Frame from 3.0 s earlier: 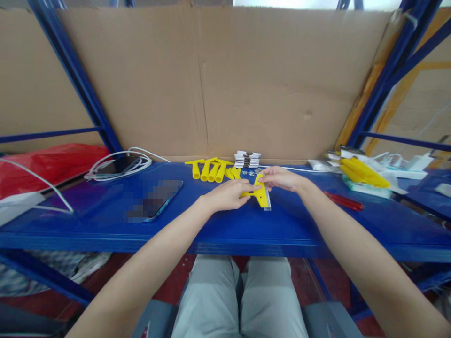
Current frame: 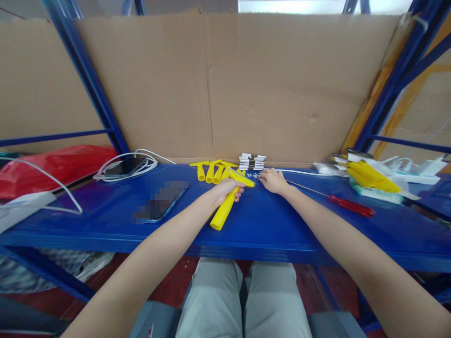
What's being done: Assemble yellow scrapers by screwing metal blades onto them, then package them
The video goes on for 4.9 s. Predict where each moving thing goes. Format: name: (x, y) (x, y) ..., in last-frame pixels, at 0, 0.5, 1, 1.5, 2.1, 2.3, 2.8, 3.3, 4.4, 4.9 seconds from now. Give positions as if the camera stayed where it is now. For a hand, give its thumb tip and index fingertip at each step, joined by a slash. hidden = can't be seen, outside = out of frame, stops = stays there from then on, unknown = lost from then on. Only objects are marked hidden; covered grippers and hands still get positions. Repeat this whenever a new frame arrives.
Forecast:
right hand: (261, 178)/(257, 179) (261, 180)/(261, 181) (255, 176)/(257, 181) (252, 184)/(255, 188) (251, 184)/(257, 187) (250, 184)/(257, 186) (251, 183)/(258, 185) (252, 185)/(258, 185) (251, 180)/(256, 174) (252, 174)/(255, 171)

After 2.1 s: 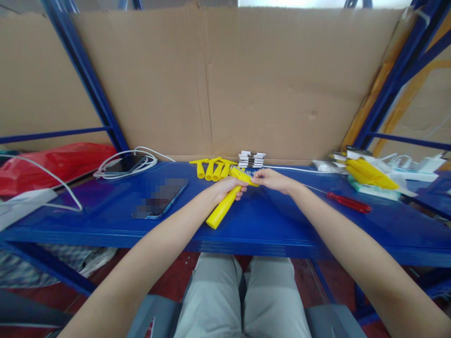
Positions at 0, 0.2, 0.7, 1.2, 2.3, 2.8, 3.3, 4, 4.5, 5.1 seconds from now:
red-handled screwdriver: (330, 195) (330, 195) (330, 195) (330, 195) (330, 195) (330, 195) (330, 195) (328, 190) (309, 154) (292, 174)
left hand: (247, 185)/(247, 183) (247, 185)/(247, 183) (249, 184)/(246, 182) (249, 185)/(247, 183) (249, 180)/(248, 180) (246, 178)/(245, 177) (241, 173)/(240, 172) (241, 177)/(240, 176) (241, 180)/(238, 179) (238, 179)/(236, 179)
right hand: (249, 181)/(255, 184) (249, 181)/(255, 183) (249, 181)/(256, 182) (251, 182)/(256, 182) (249, 177)/(255, 172) (251, 171)/(254, 168) (314, 183)/(323, 186) (328, 190)/(337, 195) (307, 161)/(312, 160) (292, 178)/(292, 176)

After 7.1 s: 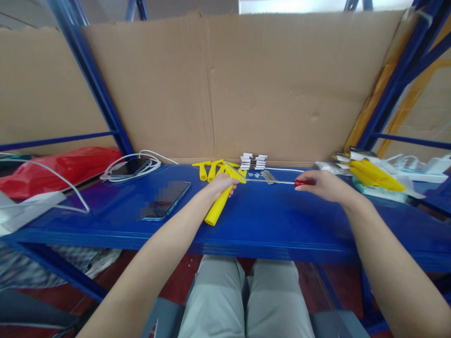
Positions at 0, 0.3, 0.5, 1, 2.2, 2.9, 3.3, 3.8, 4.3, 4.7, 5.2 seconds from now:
red-handled screwdriver: (294, 183) (294, 183) (293, 184) (293, 184) (290, 180) (283, 186) (282, 184) (281, 185) stops
left hand: (239, 182)/(237, 182) (240, 182)/(237, 182) (240, 182)/(237, 182) (242, 183)/(239, 183) (238, 181)/(236, 183) (234, 182)/(233, 183) (232, 181)/(231, 182) (232, 181)/(230, 184) stops
right hand: (294, 186)/(297, 185) (294, 186)/(296, 186) (294, 186)/(296, 186) (295, 186)/(296, 186) (294, 182)/(292, 181) (288, 189)/(290, 188) (287, 186)/(287, 186) (288, 188)/(290, 188) (285, 189)/(286, 186) (283, 188)/(284, 188) (281, 189)/(283, 188)

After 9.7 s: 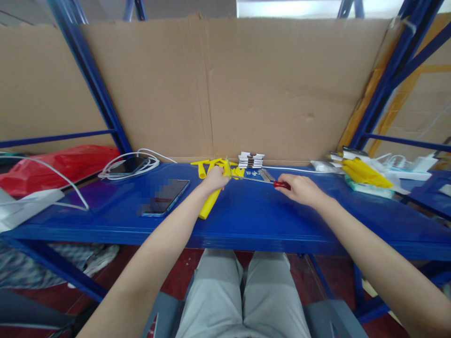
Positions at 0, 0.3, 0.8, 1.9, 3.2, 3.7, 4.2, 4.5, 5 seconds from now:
yellow scraper: (215, 190) (215, 190) (216, 191) (217, 191) (227, 188) (226, 185) (220, 183) stops
red-handled screwdriver: (273, 183) (274, 184) (274, 185) (280, 188) (279, 184) stops
left hand: (227, 179)/(227, 182) (228, 179)/(227, 183) (228, 180)/(228, 184) (229, 180)/(229, 177) (239, 185)/(245, 173) (233, 184)/(241, 174) (225, 181)/(232, 172) stops
right hand: (278, 186)/(280, 187) (278, 188)/(279, 185) (279, 188)/(280, 188) (283, 190)/(285, 193) (286, 189)/(282, 181) (279, 183)/(272, 178) (254, 176)/(247, 175) stops

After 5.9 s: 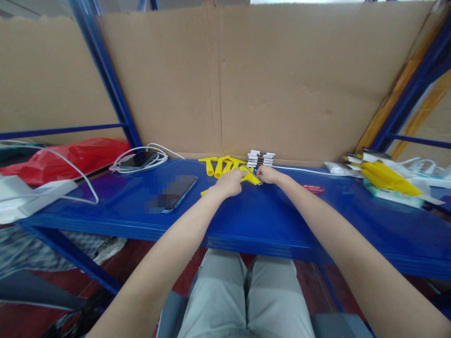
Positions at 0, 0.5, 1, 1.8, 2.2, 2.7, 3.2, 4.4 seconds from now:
left hand: (236, 183)/(246, 174) (240, 183)/(252, 176) (243, 185)/(257, 180) (244, 186)/(258, 181) (246, 186)/(260, 182) (242, 186)/(255, 181) (244, 188)/(257, 184) (244, 189)/(258, 187)
right hand: (261, 178)/(257, 180) (260, 171)/(260, 173) (261, 181)/(261, 184) (259, 185)/(256, 169) (261, 187)/(256, 166) (262, 180)/(263, 176) (259, 185)/(259, 185) (259, 187)/(260, 182)

